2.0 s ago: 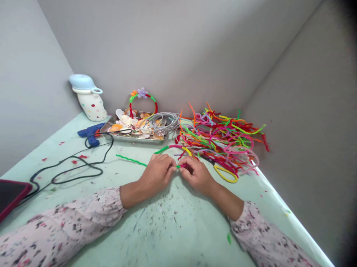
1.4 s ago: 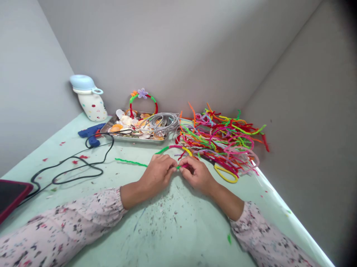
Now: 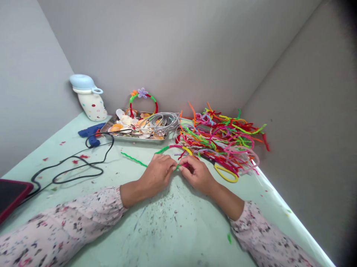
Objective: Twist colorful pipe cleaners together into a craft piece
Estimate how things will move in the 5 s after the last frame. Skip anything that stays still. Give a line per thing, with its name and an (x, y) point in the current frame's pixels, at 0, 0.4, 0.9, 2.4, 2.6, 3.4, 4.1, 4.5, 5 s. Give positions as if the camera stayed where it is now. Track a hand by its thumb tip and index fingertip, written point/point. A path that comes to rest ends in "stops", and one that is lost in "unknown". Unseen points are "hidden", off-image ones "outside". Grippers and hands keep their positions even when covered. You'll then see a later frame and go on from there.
headband wrapped in green, pink and yellow pipe cleaners: (177, 147) (178, 147) (178, 147) (178, 146) (178, 146) (178, 133) (178, 132) (177, 135) (179, 138)
long green pipe cleaner: (144, 165) (141, 171) (140, 172) (140, 172) (140, 171) (138, 167) (141, 167) stops
left hand: (176, 166)/(177, 170) (176, 166)/(177, 171) (175, 165)/(177, 167) (175, 165)/(178, 166) (175, 164)/(177, 166) (175, 162)/(176, 163) (178, 165)/(179, 166) (176, 162)/(176, 163) (178, 163)/(176, 161)
right hand: (181, 168)/(179, 167) (181, 168)/(179, 168) (181, 166)/(180, 165) (182, 166)/(180, 164) (182, 167)/(180, 163) (188, 160)/(186, 160) (183, 161)/(183, 166) (186, 163)/(185, 158) (184, 164)/(176, 160)

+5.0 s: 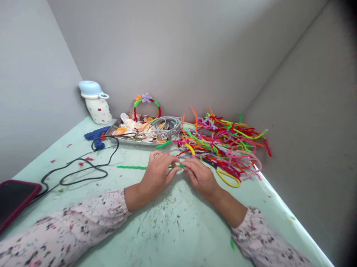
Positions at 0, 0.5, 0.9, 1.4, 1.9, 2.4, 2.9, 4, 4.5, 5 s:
headband wrapped in green, pink and yellow pipe cleaners: (181, 142) (183, 138) (182, 140) (183, 141) (183, 142) (185, 137) (179, 145) (178, 151) stops
long green pipe cleaner: (144, 168) (145, 168) (145, 166) (146, 166) (146, 167) (151, 165) (148, 177) (154, 205) (153, 212) (146, 217)
left hand: (180, 167)/(179, 165) (179, 167)/(179, 168) (179, 167)/(180, 168) (179, 167)/(179, 170) (177, 166)/(179, 170) (182, 178)/(185, 175) (180, 172)/(183, 172) (179, 167)/(180, 167) stops
right hand: (186, 168)/(179, 164) (187, 169)/(179, 166) (186, 170)/(179, 166) (186, 170)/(179, 167) (186, 169)/(179, 166) (192, 163)/(187, 161) (194, 165)/(189, 162) (187, 168)/(180, 169) stops

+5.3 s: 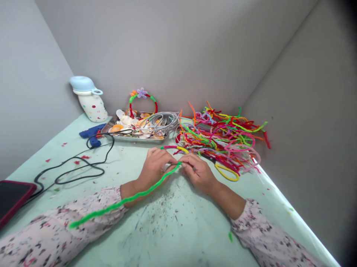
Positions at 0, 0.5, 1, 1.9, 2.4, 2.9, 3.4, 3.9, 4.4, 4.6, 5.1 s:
long green pipe cleaner: (137, 196) (143, 144) (145, 144) (163, 135) (161, 132) (165, 134) (167, 137) (163, 133) (169, 140) stops

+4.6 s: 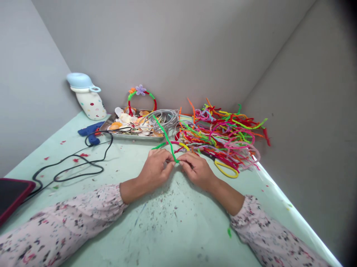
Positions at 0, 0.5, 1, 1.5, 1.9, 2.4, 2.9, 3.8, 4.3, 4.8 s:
left hand: (174, 163)/(173, 164) (175, 163)/(173, 164) (175, 163)/(173, 165) (176, 161)/(172, 166) (175, 160)/(170, 167) (175, 160)/(169, 167) (173, 160)/(168, 168) (174, 161)/(179, 158) stops

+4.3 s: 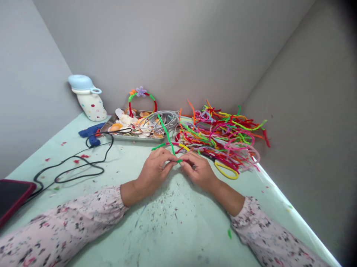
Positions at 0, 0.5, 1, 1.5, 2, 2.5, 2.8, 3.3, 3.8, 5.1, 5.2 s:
long green pipe cleaner: (168, 136) (167, 137) (168, 136) (167, 138) (161, 137) (160, 138) (160, 140) (160, 142) stops
right hand: (182, 163)/(178, 162) (182, 163)/(178, 162) (182, 162)/(178, 162) (182, 161)/(177, 161) (182, 161)/(177, 161) (182, 162)/(176, 162) (182, 162)/(176, 162) (182, 162)/(178, 158) (185, 158)/(182, 149) (183, 162)/(179, 161) (182, 162)/(179, 161)

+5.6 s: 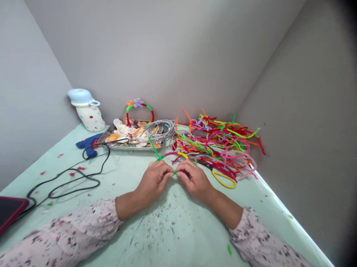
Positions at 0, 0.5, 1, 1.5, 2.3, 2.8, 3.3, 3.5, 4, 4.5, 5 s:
long green pipe cleaner: (157, 154) (157, 154) (156, 155) (157, 155) (156, 155) (155, 158) (155, 152) (160, 158) (166, 155) (144, 177) (140, 175)
left hand: (174, 173)/(174, 175) (173, 172)/(174, 174) (174, 172)/(175, 176) (173, 173)/(174, 176) (173, 173)/(175, 175) (173, 172)/(174, 175) (169, 169)/(168, 160) (166, 166)/(161, 153) (170, 175)/(172, 161) (172, 183)/(179, 176) (172, 173)/(173, 175)
right hand: (179, 173)/(175, 174) (179, 173)/(174, 170) (179, 173)/(175, 172) (179, 172)/(176, 173) (179, 172)/(175, 173) (178, 172)/(174, 172) (182, 169)/(177, 169) (185, 166)/(181, 165) (192, 160)/(189, 159) (187, 164)/(184, 163) (178, 174)/(175, 171)

